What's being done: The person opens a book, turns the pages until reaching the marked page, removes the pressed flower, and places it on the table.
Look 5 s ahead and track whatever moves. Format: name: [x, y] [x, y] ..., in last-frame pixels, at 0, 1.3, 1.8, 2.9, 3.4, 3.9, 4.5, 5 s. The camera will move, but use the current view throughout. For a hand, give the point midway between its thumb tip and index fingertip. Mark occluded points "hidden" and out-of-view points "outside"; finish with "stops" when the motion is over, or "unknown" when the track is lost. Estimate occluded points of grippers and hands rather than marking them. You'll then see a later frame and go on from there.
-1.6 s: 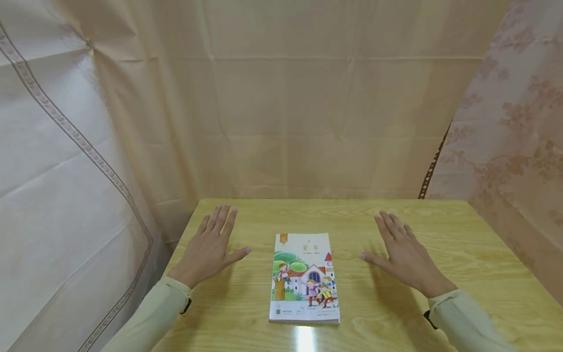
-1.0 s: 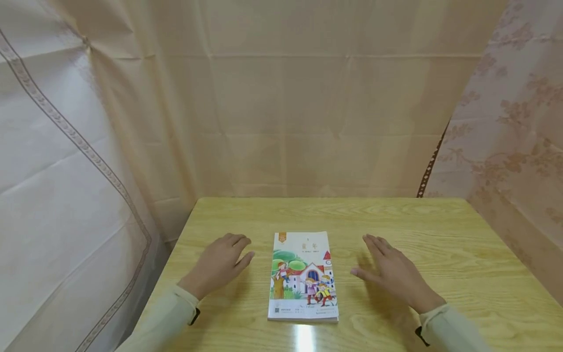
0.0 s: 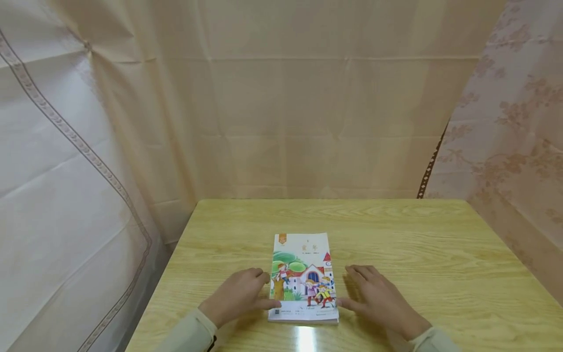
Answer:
illustrated paperback book: [304, 277] [304, 277] [304, 277] [303, 276] [303, 277] [300, 277] [285, 275] [279, 276]
left hand: [275, 294] [277, 314] [285, 311] [292, 311] [286, 291] [276, 276] [252, 284] [259, 293]
right hand: [342, 282] [332, 308] [331, 308] [330, 299] [331, 303] [334, 302] [328, 304] [326, 310]

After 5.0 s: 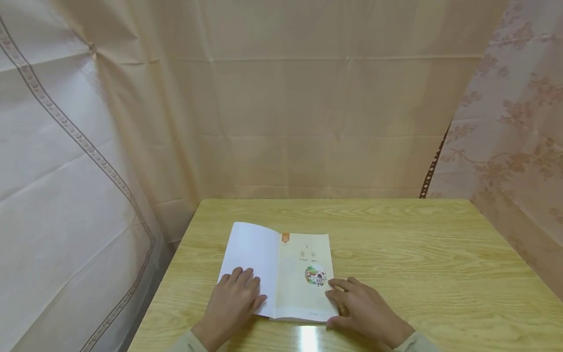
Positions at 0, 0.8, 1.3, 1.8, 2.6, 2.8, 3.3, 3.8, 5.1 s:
left hand: [260, 291] [275, 297] [280, 301] [289, 302] [291, 302] [296, 304] [285, 291] [272, 266] [274, 292]
right hand: [326, 309] [330, 306] [333, 302] [328, 298] [323, 293] [321, 293] [323, 282] [325, 299] [327, 315]

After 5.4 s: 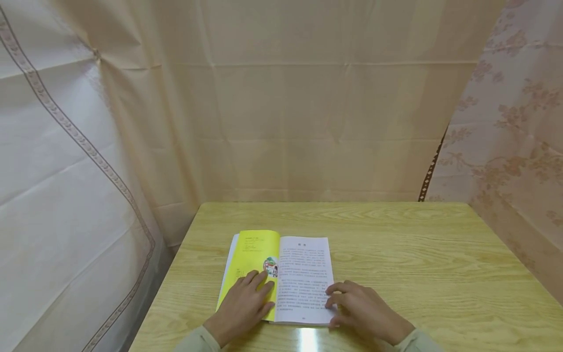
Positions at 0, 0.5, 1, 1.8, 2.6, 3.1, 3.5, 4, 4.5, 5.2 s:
left hand: [274, 294] [273, 295] [273, 295] [274, 296] [280, 305] [279, 307] [278, 307] [277, 297] [267, 286] [270, 294]

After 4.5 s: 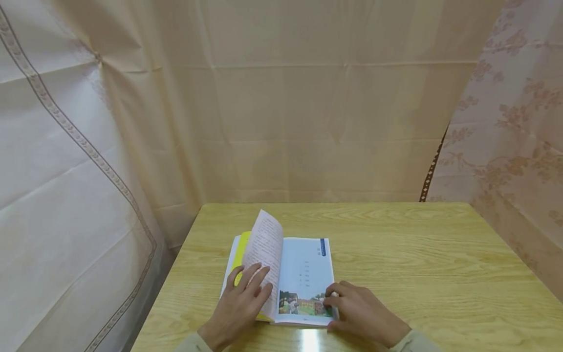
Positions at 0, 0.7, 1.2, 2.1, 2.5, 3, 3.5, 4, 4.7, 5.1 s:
left hand: [267, 287] [271, 295] [275, 296] [274, 297] [273, 293] [272, 286] [267, 280] [264, 273] [261, 287] [270, 294]
right hand: [325, 317] [324, 320] [324, 320] [330, 311] [331, 283] [326, 281] [294, 285] [283, 294] [291, 323] [309, 320]

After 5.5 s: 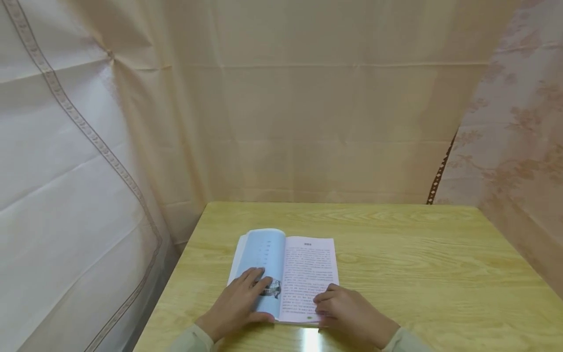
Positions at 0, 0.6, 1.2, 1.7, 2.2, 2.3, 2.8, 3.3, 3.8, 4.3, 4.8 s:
left hand: [275, 299] [272, 299] [272, 300] [272, 300] [271, 299] [271, 300] [271, 296] [269, 281] [258, 279] [260, 289] [265, 292]
right hand: [317, 318] [327, 320] [325, 321] [332, 298] [331, 277] [326, 279] [292, 299] [282, 308] [297, 318] [305, 321] [313, 324]

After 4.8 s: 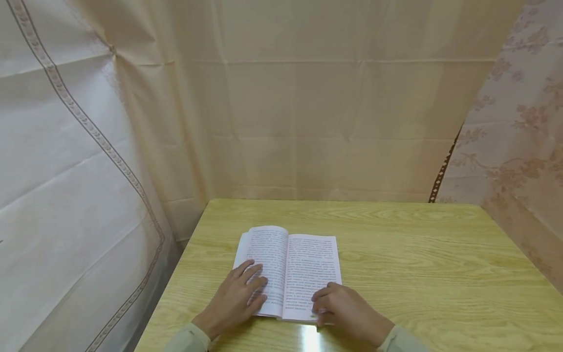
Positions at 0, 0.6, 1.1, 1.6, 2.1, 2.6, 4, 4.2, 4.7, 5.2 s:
left hand: [267, 289] [268, 290] [267, 287] [259, 266] [270, 279] [278, 297] [275, 292] [273, 285] [269, 272] [271, 279]
right hand: [316, 322] [329, 279] [309, 285] [283, 305] [284, 314] [300, 317] [311, 290] [300, 298] [287, 304] [287, 310]

